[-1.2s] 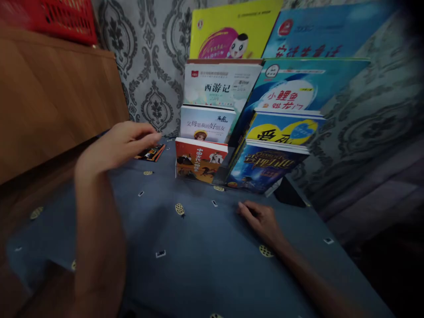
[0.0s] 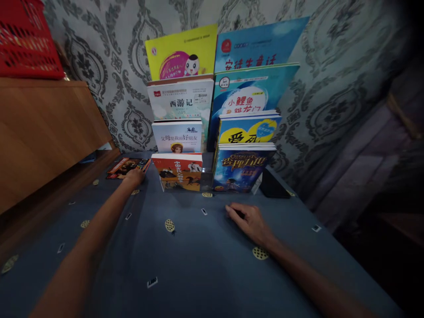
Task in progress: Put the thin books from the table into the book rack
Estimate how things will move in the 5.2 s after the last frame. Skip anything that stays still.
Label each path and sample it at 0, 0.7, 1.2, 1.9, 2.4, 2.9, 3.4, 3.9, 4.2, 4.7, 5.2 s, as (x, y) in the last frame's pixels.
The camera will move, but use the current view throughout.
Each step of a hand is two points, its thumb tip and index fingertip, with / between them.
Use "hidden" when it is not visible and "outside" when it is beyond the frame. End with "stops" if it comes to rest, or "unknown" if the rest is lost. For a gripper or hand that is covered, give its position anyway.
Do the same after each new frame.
orange and black lion-cover book: hidden (131, 194) (133, 205) (184, 252) (211, 261) (210, 263) (210, 261) (211, 257) stops
right hand: (225, 206)/(231, 221) (225, 206)/(231, 221) (226, 207)/(229, 220) (223, 210)/(232, 223) (202, 236)/(192, 226) (200, 248)/(195, 220) (218, 238)/(210, 216) (218, 237)/(210, 215) (219, 240)/(211, 218) outside outside

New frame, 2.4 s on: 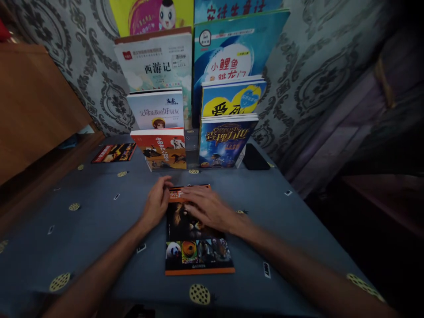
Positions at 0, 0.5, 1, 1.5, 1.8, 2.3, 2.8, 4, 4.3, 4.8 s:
orange and black lion-cover book: (195, 226) (195, 228) (196, 227) (195, 224) (195, 223) (194, 223) (193, 224) (172, 216) (173, 210) (174, 213)
left hand: (168, 188)/(173, 179) (172, 193)/(178, 184) (175, 197)/(181, 194) (195, 246)/(211, 239) (198, 265)/(212, 249) (174, 226)/(184, 215) (174, 227)/(184, 215) (206, 211)/(200, 204) (207, 208)/(201, 208) (207, 206)/(201, 209)
right hand: (185, 206)/(177, 199) (185, 217)/(181, 194) (202, 207)/(196, 189) (202, 207)/(196, 189) (202, 209)/(196, 192) (178, 300)/(165, 278) outside/(181, 286) (229, 181)/(222, 186) (229, 181)/(221, 185) (225, 186)/(219, 192)

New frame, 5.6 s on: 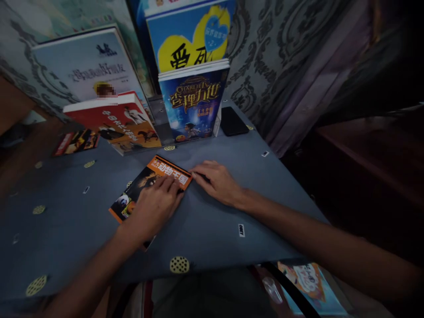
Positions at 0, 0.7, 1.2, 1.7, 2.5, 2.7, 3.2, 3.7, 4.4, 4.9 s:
orange and black lion-cover book: (150, 197) (153, 194) (153, 193) (150, 195) (151, 195) (152, 196) (154, 196) (149, 196) (142, 179) (143, 206)
left hand: (181, 193)/(180, 185) (162, 234)/(165, 206) (168, 227)/(172, 212) (168, 226)/(170, 211) (165, 223)/(170, 212) (165, 223)/(171, 212) (138, 187)/(133, 173) (129, 184)/(126, 170) (115, 188)/(121, 164) (117, 203)/(134, 194)
right hand: (192, 174)/(188, 176) (168, 169)/(166, 159) (174, 181)/(165, 174) (184, 214)/(173, 212) (172, 202)/(161, 194) (163, 180)/(155, 170) (163, 209)/(157, 182) (167, 220)/(158, 190) (167, 188)/(166, 185) (177, 199)/(163, 192)

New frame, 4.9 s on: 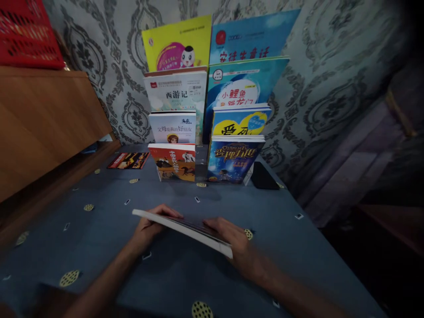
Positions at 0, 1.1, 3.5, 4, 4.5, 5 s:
orange and black lion-cover book: (185, 230) (185, 234) (166, 214) (179, 228) (173, 211) (165, 182)
left hand: (171, 220)/(177, 217) (170, 220)/(177, 222) (171, 222)/(185, 212) unknown

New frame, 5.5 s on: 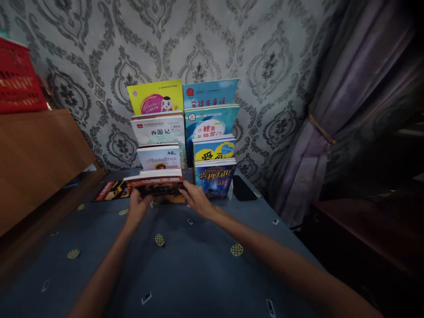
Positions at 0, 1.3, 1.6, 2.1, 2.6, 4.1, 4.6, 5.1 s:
left hand: (153, 193)/(150, 185) (151, 191)/(146, 180) (152, 190)/(148, 178) (150, 190)/(147, 180) (149, 190)/(149, 184) (134, 192)/(129, 190) unknown
right hand: (180, 190)/(176, 189) (181, 190)/(178, 189) (182, 192)/(180, 190) (183, 196)/(181, 182) (183, 196)/(181, 182) (185, 224)/(176, 211) (186, 227)/(175, 218) (183, 234)/(171, 226)

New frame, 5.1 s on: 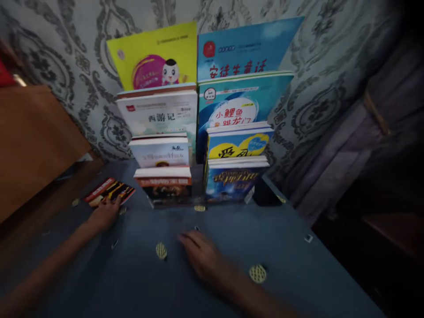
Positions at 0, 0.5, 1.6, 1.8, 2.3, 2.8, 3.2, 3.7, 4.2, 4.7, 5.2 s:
red and black landmarks book: (110, 193) outside (264, 311) (291, 296) (293, 288) (294, 299) (283, 297) (273, 293) (277, 309) (269, 301) (261, 314)
left hand: (113, 211)/(120, 198) outside/(163, 302) outside/(208, 288) outside/(235, 286) outside/(251, 284) outside/(251, 282) outside/(247, 281) (220, 272)/(225, 256) (228, 269)/(229, 257) (228, 268)/(228, 253) (223, 264)/(226, 250)
right hand: (189, 248)/(175, 238) outside outside/(246, 289) (280, 297)/(263, 268) (236, 271)/(224, 251) (279, 262)/(271, 234) (280, 264)/(272, 237) outside/(296, 290) (233, 269)/(222, 245) (247, 242)/(239, 223) (269, 266)/(264, 246)

